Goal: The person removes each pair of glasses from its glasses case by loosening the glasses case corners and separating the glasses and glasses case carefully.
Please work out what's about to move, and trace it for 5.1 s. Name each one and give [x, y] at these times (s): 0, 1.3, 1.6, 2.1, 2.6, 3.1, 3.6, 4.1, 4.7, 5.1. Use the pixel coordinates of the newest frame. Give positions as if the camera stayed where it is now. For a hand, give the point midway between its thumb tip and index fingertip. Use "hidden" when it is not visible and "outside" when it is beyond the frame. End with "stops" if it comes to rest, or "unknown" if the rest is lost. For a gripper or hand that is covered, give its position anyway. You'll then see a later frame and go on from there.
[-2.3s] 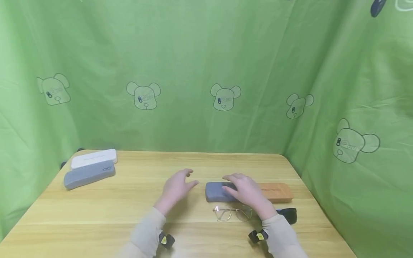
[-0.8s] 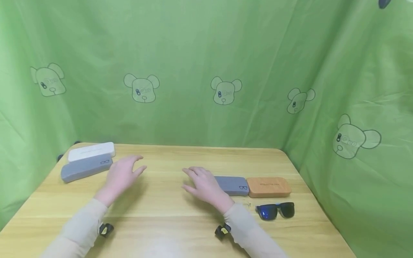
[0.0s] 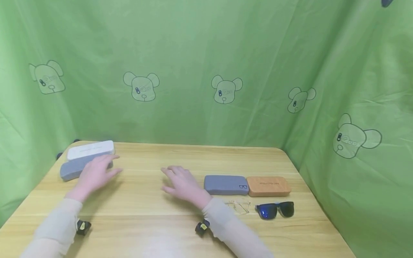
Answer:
gray glasses case: [84, 166] [84, 166] [86, 165] [86, 165] [86, 165] [86, 165] [92, 162] [101, 159] [116, 157] [124, 156]
left hand: [132, 161] [92, 164] [90, 164] [89, 166] [89, 166] [88, 167] [94, 163] [104, 161] [117, 157] [124, 156]
right hand: [173, 176] [145, 180] [142, 178] [138, 174] [135, 174] [132, 170] [127, 164] [131, 156] [142, 153] [149, 153]

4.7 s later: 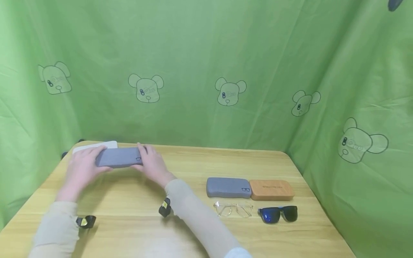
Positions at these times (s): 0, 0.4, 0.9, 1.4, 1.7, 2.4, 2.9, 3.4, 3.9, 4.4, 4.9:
gray glasses case: [120, 157] [128, 157] [137, 157] [148, 159] [154, 162] [165, 170] [171, 174] [176, 178] [181, 182] [185, 184] [185, 185]
left hand: [121, 157] [128, 156] [138, 156] [147, 158] [154, 160] [165, 168] [171, 172] [175, 175] [180, 179] [184, 182] [185, 182]
right hand: [146, 153] [152, 154] [161, 156] [171, 158] [177, 161] [186, 168] [191, 173] [195, 177] [200, 181] [204, 183] [205, 184]

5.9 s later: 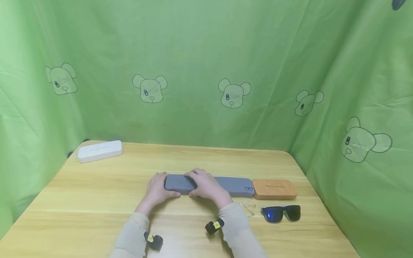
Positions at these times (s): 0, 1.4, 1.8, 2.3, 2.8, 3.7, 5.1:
right hand: [197, 183] [198, 178] [198, 177] [198, 175] [199, 174] [202, 166] [203, 165]

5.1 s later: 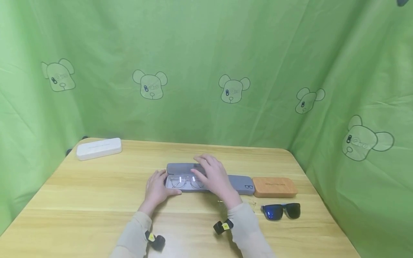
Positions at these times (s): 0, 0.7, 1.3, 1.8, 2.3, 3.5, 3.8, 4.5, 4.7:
right hand: [203, 163] [197, 176] [198, 180] [199, 179] [200, 179] [200, 179] stops

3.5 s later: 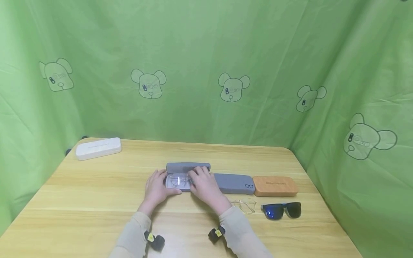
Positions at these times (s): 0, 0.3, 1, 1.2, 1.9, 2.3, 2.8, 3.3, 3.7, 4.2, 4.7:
thin metal-framed clear glasses: [187, 180] [187, 178] [188, 176] [188, 175] [191, 184] [192, 192] [193, 198] stops
right hand: [200, 178] [200, 178] [201, 176] [201, 176] [205, 184] [205, 189] [206, 195] stops

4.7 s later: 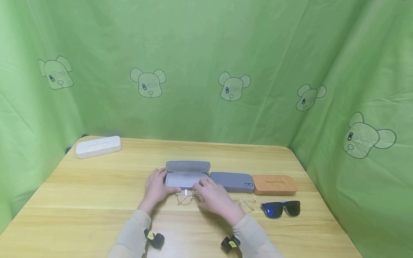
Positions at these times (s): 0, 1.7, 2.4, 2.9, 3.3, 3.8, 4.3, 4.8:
right hand: [207, 195] [201, 157] [199, 159] [198, 162] [197, 164] [197, 167] [196, 169] [196, 173]

